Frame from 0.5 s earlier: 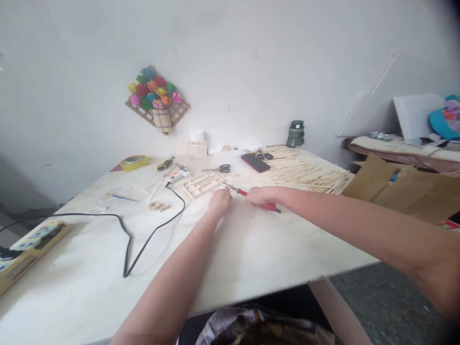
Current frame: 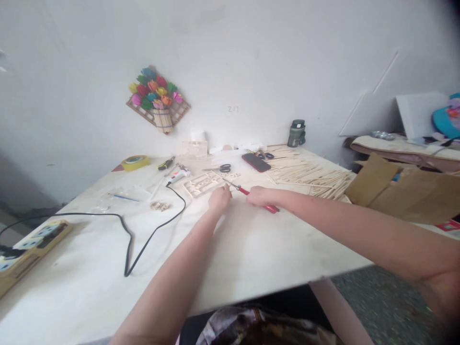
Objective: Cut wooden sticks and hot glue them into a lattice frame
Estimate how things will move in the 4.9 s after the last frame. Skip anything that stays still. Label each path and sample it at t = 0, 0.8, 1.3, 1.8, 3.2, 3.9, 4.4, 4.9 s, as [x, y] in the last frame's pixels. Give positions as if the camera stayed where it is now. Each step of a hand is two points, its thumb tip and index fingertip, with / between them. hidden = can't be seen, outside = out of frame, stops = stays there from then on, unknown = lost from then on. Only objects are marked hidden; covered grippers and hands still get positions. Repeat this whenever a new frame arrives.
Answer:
red-handled cutting pliers: [250, 195] [251, 195] [256, 188] [272, 181] stops
left hand: [227, 184]/[231, 199] [226, 188]/[228, 201] [224, 188]/[226, 200] [218, 185]/[223, 197] [214, 184]/[218, 195] [215, 183]/[220, 195] [225, 185]/[225, 191] [223, 180]/[230, 195]
right hand: [252, 205]/[252, 205] [250, 204]/[251, 205] [251, 195]/[256, 195] [261, 184]/[274, 180] [235, 172]/[233, 175] [234, 169]/[234, 170] [233, 186]/[234, 186] [228, 184]/[225, 187]

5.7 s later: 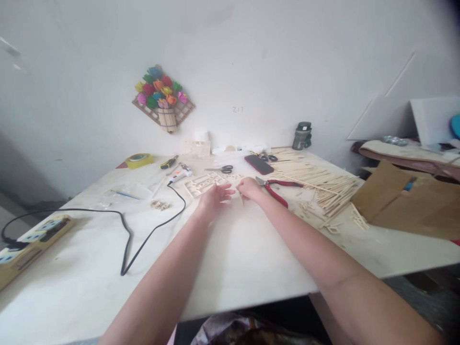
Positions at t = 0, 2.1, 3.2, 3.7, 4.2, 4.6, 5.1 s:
left hand: [216, 183]/[230, 185] [205, 181]/[218, 179] [206, 182]/[219, 180] [209, 182]/[222, 181] unknown

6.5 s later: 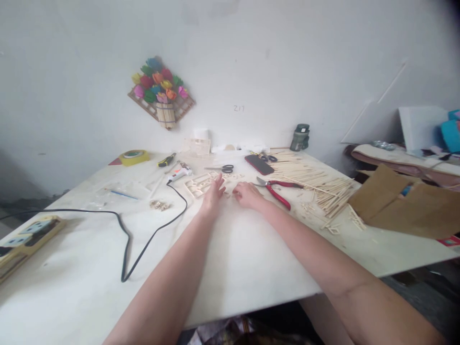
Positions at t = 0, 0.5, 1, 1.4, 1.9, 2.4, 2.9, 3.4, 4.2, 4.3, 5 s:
right hand: [236, 195]/[232, 193] [226, 196]/[226, 194] [241, 186]/[241, 189] [236, 194]/[234, 194] [240, 194]/[238, 197] [243, 194]/[235, 192] [239, 188]/[241, 190] [269, 164]/[267, 173] [256, 183]/[254, 185] [254, 185]/[251, 185] [290, 183]/[294, 192]

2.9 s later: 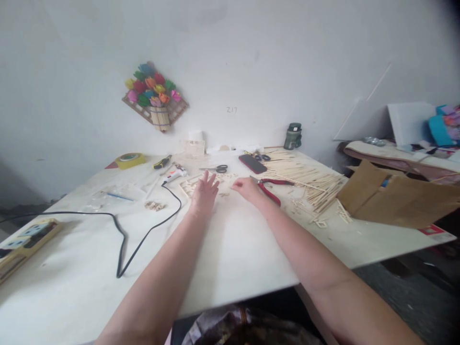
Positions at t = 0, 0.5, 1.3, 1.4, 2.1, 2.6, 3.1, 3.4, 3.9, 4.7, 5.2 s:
right hand: [232, 187]/[234, 189] [260, 163]/[258, 171] [248, 181]/[246, 184] [246, 184]/[243, 184] [279, 181]/[283, 189] [242, 185]/[243, 189] [235, 186]/[235, 186] [239, 182]/[236, 182] [229, 192]/[230, 194] [230, 192]/[228, 194] [220, 200]/[219, 197]

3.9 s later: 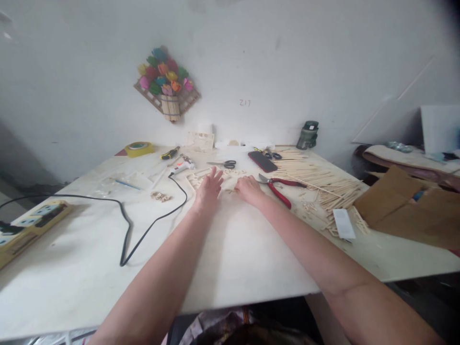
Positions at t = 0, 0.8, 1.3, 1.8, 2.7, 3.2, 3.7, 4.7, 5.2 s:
left hand: [207, 174]/[216, 167] [208, 174]/[217, 167] [204, 172]/[213, 164] [207, 171]/[218, 164] [204, 170]/[215, 162] [211, 169]/[224, 164] [204, 169]/[214, 162] [189, 177]/[201, 168] [229, 215]/[249, 217]
right hand: [237, 188]/[237, 191] [238, 189]/[235, 191] [227, 196]/[226, 193] [224, 201]/[224, 194] [220, 197]/[222, 198] [221, 198]/[228, 197] [240, 204]/[233, 198] [235, 187]/[233, 188] [234, 188]/[232, 190]

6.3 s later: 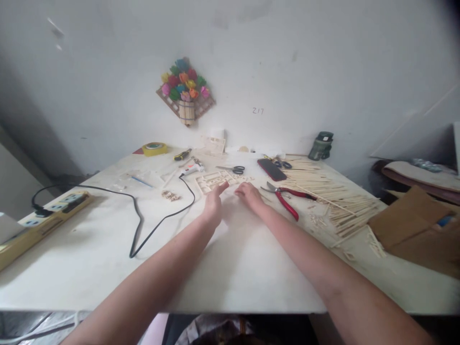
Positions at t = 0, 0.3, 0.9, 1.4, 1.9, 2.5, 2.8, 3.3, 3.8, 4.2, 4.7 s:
left hand: [218, 185]/[227, 183] [218, 186]/[227, 185] [222, 182]/[232, 178] [223, 184]/[232, 180] [225, 185]/[234, 181] stops
right hand: [236, 193]/[234, 194] [238, 192]/[235, 193] [240, 193]/[236, 193] [243, 192]/[243, 195] [249, 197]/[254, 204] [313, 211]/[315, 217] [302, 201]/[300, 206] [282, 200]/[279, 203] [264, 195]/[262, 198] [260, 192]/[259, 193] [251, 189]/[250, 192]

